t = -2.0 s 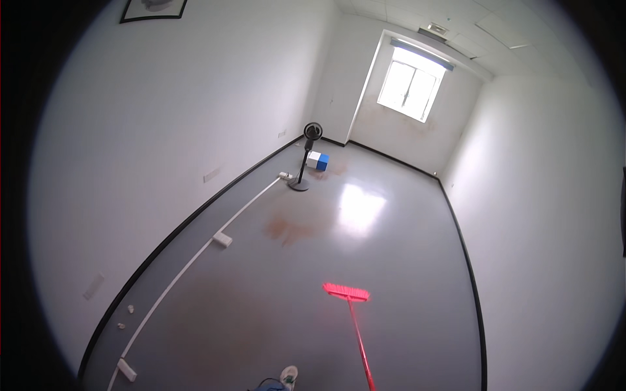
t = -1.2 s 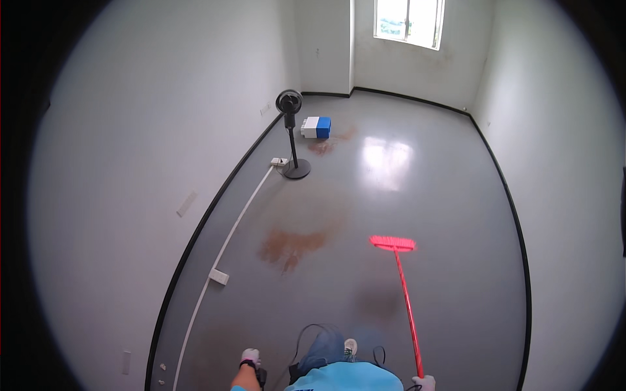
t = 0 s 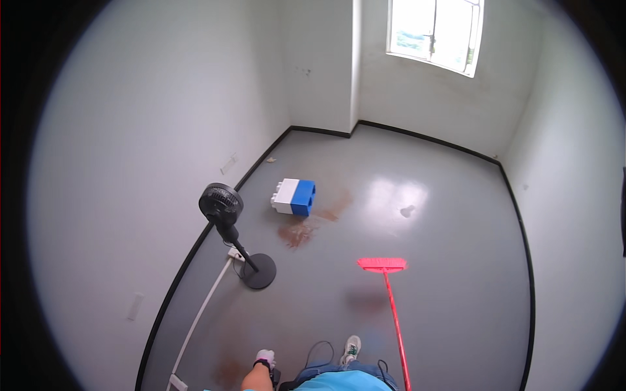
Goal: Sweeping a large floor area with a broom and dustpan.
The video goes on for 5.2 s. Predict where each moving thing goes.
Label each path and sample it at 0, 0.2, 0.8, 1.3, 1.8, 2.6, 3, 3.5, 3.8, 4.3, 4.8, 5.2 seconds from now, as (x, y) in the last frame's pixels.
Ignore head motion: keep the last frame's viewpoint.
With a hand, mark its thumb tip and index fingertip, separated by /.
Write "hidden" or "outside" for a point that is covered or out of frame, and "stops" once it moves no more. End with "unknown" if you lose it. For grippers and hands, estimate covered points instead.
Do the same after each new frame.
red broom: (394, 311) (388, 258) (356, 173) (350, 147) (326, 129) (296, 112) (297, 104) (309, 109) (323, 105) (327, 120) (337, 129) (335, 130)
crumpled paper ball: (270, 159) (270, 159) (270, 159) (270, 159) (270, 159) (270, 159) (270, 159) (270, 159) (328, 143) (348, 144) (357, 156) (354, 164)
left hand: (276, 348)/(277, 348) (252, 325)/(253, 326) (294, 192)/(294, 194) (301, 183)/(303, 186) (300, 166)/(301, 166) (328, 140)/(328, 144) (337, 133)/(337, 137) (349, 132)/(349, 136) (358, 134)/(358, 138) (377, 129)/(377, 132) (383, 125)/(383, 129) (383, 129)/(383, 132)
right hand: outside (417, 336)/(422, 341) (391, 216)/(395, 222) (388, 159)/(394, 162) (359, 122)/(364, 124) (316, 100)/(320, 99) (310, 85)/(314, 83) (319, 93)/(323, 91) (325, 84)/(328, 80) (319, 83)/(317, 83) (330, 110)/(330, 109) (327, 106)/(325, 105)

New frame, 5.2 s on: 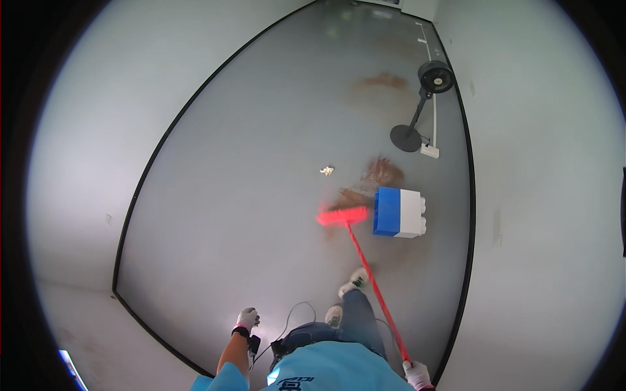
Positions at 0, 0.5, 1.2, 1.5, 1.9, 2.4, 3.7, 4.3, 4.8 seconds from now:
red broom: (372, 279) (356, 199) (350, 141) (361, 97) (353, 97) (382, 54) (401, 39) (411, 37) (420, 39)
crumpled paper ball: (327, 170) (338, 146) (342, 98) (363, 70) (369, 59) (384, 37) (406, 38) (413, 36) (413, 37)
left hand: (255, 309)/(256, 306) (227, 277)/(228, 276) (218, 222)/(220, 225) (207, 123)/(208, 125) (254, 92)/(254, 93) (283, 63)/(283, 65) (338, 32)/(337, 34) (362, 26)/(361, 28) (376, 19)/(375, 21)
right hand: (406, 357)/(409, 365) (381, 259)/(381, 269) (361, 190)/(358, 198) (350, 127)/(345, 136) (339, 122)/(336, 133) (382, 67)/(383, 75) (407, 43)/(409, 48) (421, 36)/(422, 40) (432, 36)/(434, 39)

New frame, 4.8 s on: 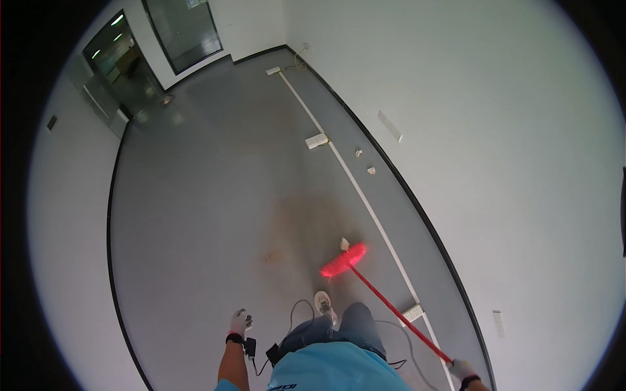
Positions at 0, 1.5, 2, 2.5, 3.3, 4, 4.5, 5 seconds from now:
red broom: (391, 307) (363, 135) (357, 105) (377, 150) (391, 161) (396, 164) (391, 154) (392, 168)
crumpled paper ball: (344, 243) (289, 196) stops
crumpled paper ball: (358, 152) (358, 152) (358, 152) (354, 138) (364, 148) (365, 154) (368, 164) (368, 164)
left hand: (244, 311)/(245, 307) (279, 214)/(279, 217) (260, 158)/(258, 162) (294, 137)/(294, 141) (291, 188)/(290, 192) (293, 199)/(293, 200) (302, 205)/(301, 206) (297, 202)/(297, 204)
right hand: (448, 361)/(451, 362) (404, 172)/(406, 181) (375, 130)/(377, 138) (408, 186)/(411, 197) (431, 212)/(429, 220) (435, 202)/(438, 212) (434, 192)/(435, 202) (430, 212)/(429, 223)

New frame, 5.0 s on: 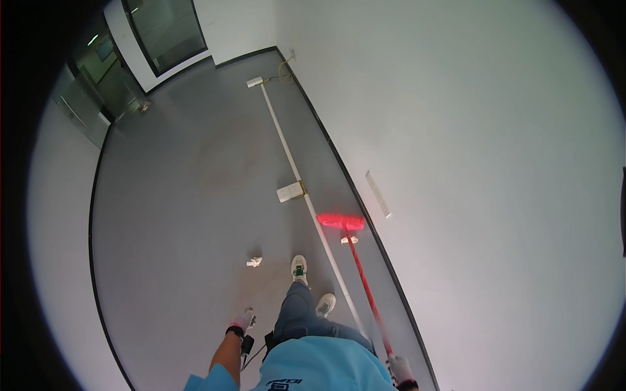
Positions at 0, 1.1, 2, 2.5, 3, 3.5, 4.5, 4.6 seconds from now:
red broom: (364, 283) (343, 230) (216, 121) (192, 103) (168, 89) (168, 77) (163, 81) (163, 81)
left hand: (253, 308)/(254, 307) (264, 298)/(266, 296) (199, 202)/(200, 202) (165, 190)/(168, 191) (155, 172)/(156, 176) (137, 130)/(138, 132) (128, 92)/(125, 92) (128, 90)/(126, 90)
right hand: (392, 353)/(388, 361) (388, 320)/(389, 325) (263, 137)/(265, 139) (223, 99)/(228, 101) (185, 88)/(188, 90) (172, 83)/(174, 85) (146, 93)/(148, 94) (145, 94)/(146, 95)

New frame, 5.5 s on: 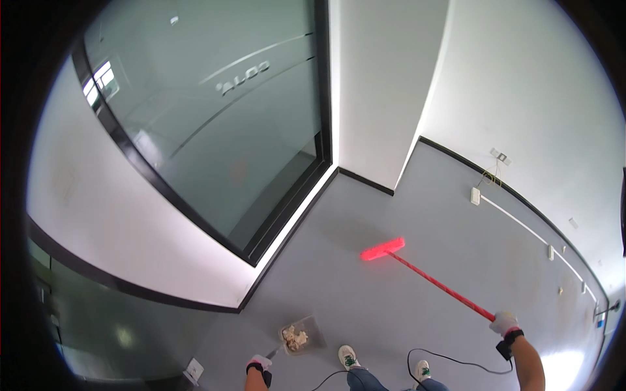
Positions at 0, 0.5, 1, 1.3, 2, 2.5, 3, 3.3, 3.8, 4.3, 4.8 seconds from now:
red broom: (437, 283) (476, 301) (540, 281) (560, 264) (568, 302) (568, 285) (580, 272) (585, 269) (590, 283) (589, 286) (592, 268)
long-handled dustpan: (298, 336) (337, 322) (452, 264) (488, 245) (528, 241) (536, 244) (554, 235) (559, 234) (560, 249) (570, 239) (569, 238)
left hand: (271, 361)/(268, 365) (334, 357)/(332, 354) (463, 278)/(464, 284) (506, 247)/(506, 252) (543, 236)/(543, 236) (554, 239)/(554, 239) (567, 227)/(567, 226) (571, 226)/(572, 225) (573, 234)/(573, 235) (585, 232)/(583, 235) (581, 240)/(583, 242)
right hand: (494, 323)/(497, 319) (501, 388)/(501, 389) (525, 340)/(522, 345) (542, 310)/(539, 316) (557, 320)/(553, 323) (565, 313)/(562, 316) (587, 287)/(585, 291) (590, 283)/(589, 288) (593, 295)/(592, 299) (594, 297)/(593, 300) (604, 286)/(604, 290)

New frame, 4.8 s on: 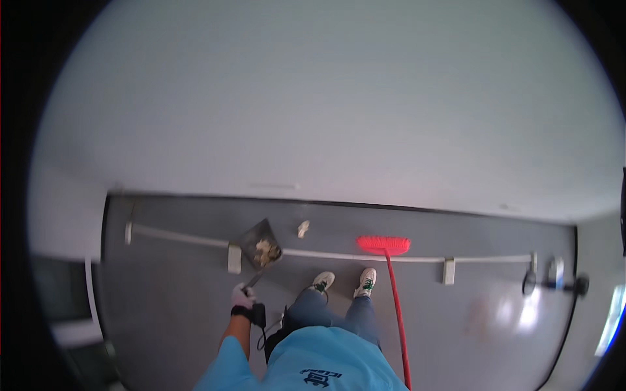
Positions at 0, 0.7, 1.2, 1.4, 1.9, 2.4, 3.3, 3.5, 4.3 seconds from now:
red broom: (397, 303) (299, 218) (340, 228) (346, 233) (332, 206) (347, 166) (355, 232) (346, 232) (365, 249)
long-handled dustpan: (260, 247) (267, 284) (264, 298) (258, 287) (252, 262) (271, 281) (263, 267) (264, 257) (267, 257)
crumpled paper ball: (301, 233) (301, 233) (290, 223) (302, 222) (299, 219) (314, 207) stops
crumpled paper ball: (305, 225) (305, 225) (297, 215) (310, 216) (306, 213) (322, 204) stops
left hand: (242, 280)/(244, 286) (260, 326)/(264, 332) (260, 325)/(262, 328) (255, 316)/(258, 320) (252, 305)/(254, 312) (264, 312)/(267, 316) (250, 304)/(251, 308) (248, 297)/(249, 300) (230, 284)/(228, 289)
right hand: outside (367, 226)/(375, 228) (405, 248)/(410, 249) (418, 260)/(424, 261) (382, 201)/(388, 199) (392, 147)/(399, 142) (416, 258)/(420, 261) (400, 256)/(404, 258) (401, 287)/(402, 291)

